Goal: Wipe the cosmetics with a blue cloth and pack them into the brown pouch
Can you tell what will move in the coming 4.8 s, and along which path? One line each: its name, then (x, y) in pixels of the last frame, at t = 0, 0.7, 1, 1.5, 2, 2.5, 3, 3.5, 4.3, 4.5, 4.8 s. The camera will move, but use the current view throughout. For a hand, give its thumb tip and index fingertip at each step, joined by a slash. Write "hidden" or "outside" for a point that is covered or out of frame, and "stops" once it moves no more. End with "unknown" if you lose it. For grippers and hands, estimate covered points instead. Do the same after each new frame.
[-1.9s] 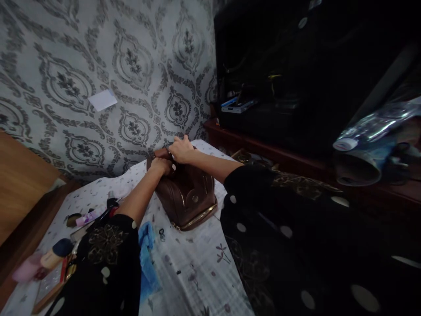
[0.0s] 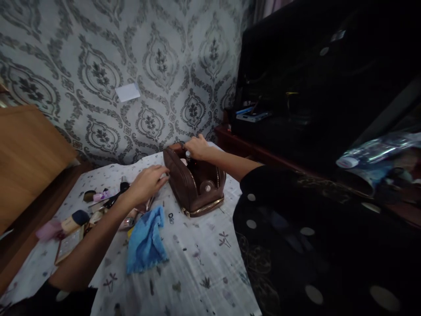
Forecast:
blue cloth: (146, 239) (158, 230) (155, 244) (145, 230) (158, 221) (158, 228) (155, 232) stops
small bottle with yellow cap: (130, 233) (130, 233) (130, 233) (134, 233) (137, 234) (135, 235) (132, 233) (125, 237) (115, 240) stops
left hand: (167, 176)/(170, 175) (151, 240)/(160, 234) (143, 254)/(150, 244) (126, 225)/(131, 219) (147, 234)/(144, 219) (147, 233)/(141, 218) (148, 232)/(143, 214) (136, 226)/(138, 216) (88, 224)/(91, 218) (70, 231)/(69, 226) (56, 232)/(57, 227)
right hand: (191, 153)/(188, 151) (155, 203)/(162, 208) (142, 262)/(137, 228) (154, 224)/(149, 223) (159, 208)/(163, 220) (164, 220)/(153, 222) (152, 234)/(140, 221) (152, 232)/(143, 221) (154, 233)/(145, 222) stops

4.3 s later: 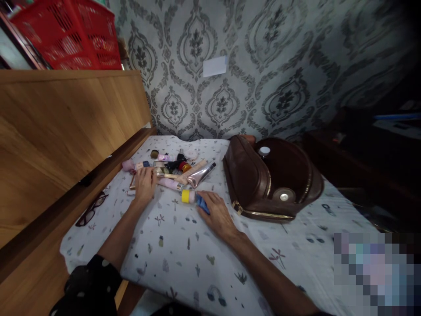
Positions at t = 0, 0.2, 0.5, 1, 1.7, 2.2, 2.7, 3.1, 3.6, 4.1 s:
blue cloth: (203, 205) (204, 205) (204, 205) (204, 204) (208, 212) (209, 217) (209, 217) (210, 206) (208, 206) (201, 203)
red jar with amber lid: (184, 167) (184, 167) (184, 167) (184, 167) (188, 162) (210, 193) (218, 194) (220, 191) (210, 195) (206, 202)
left hand: (155, 173)/(157, 170) (142, 172)/(142, 169) (134, 168)/(135, 166) (168, 165)/(168, 159) (189, 167)/(190, 158) (206, 195)/(207, 184) (192, 188)/(198, 180) (206, 206)/(201, 205) (202, 199)/(203, 196) (194, 185)/(191, 187)
right hand: (200, 207)/(195, 194) (200, 207)/(195, 194) (200, 206)/(196, 195) (200, 206)/(196, 195) (203, 199)/(201, 187) (202, 200)/(211, 181) (207, 197)/(221, 185) (212, 194)/(222, 184) (204, 204)/(208, 183) (198, 212)/(197, 191)

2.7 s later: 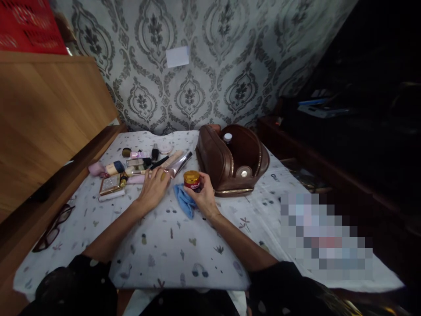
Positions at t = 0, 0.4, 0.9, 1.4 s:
blue cloth: (184, 201) (185, 194) (182, 193) (176, 192)
red jar with amber lid: (193, 182) (195, 179) (187, 184) (183, 191)
left hand: (169, 181)/(173, 172) (184, 195)/(179, 195) (178, 189)/(179, 186) (169, 177)/(167, 179)
right hand: (183, 186)/(195, 173) (187, 183)/(196, 171) (182, 193)/(183, 173) (176, 202)/(172, 182)

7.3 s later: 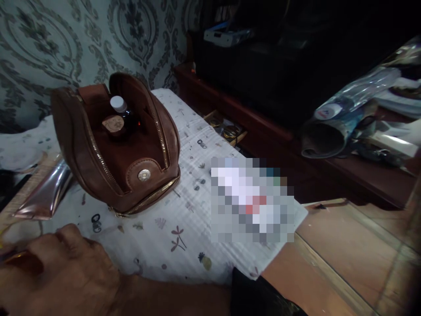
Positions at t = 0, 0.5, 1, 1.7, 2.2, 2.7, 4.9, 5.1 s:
blue cloth: hidden (13, 303) (34, 268) (73, 202) (74, 204) (76, 203) (76, 206) (79, 208)
red jar with amber lid: hidden outside hidden (66, 111) (90, 125) (105, 133) (105, 137) (105, 137)

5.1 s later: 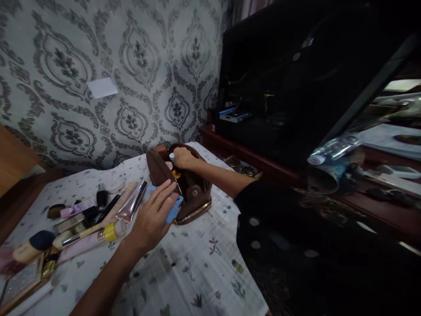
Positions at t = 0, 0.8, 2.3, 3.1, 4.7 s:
blue cloth: (171, 207) (151, 237) (81, 252) (85, 253) (57, 256)
long pink tube: (81, 247) (81, 247) (87, 265) (85, 268) (58, 280)
left hand: (171, 209)/(180, 197) (145, 238)/(156, 227) (86, 243)/(88, 245) (88, 246)/(91, 248) (55, 230)/(61, 230)

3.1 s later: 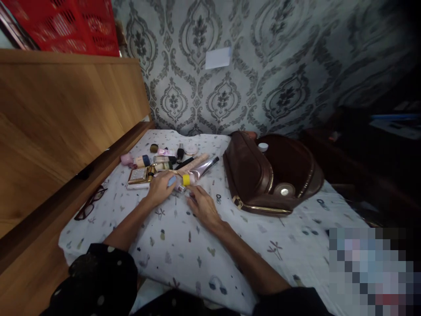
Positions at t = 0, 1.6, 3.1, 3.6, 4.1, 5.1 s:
blue cloth: (172, 181) (153, 173) (196, 179) (193, 191) (196, 198) (189, 200)
cream tube with white cap: hidden hidden (206, 183) (202, 194) (206, 194) (210, 210)
left hand: (175, 178)/(175, 180) (157, 158)/(158, 160) (208, 177)/(205, 171) (209, 168)/(201, 180) (197, 167)/(204, 175) (204, 189)/(207, 184)
right hand: (188, 197)/(184, 188) (188, 200)/(183, 189) (196, 190)/(207, 170) (197, 203)/(192, 195) (205, 189)/(194, 187) (210, 192)/(198, 201)

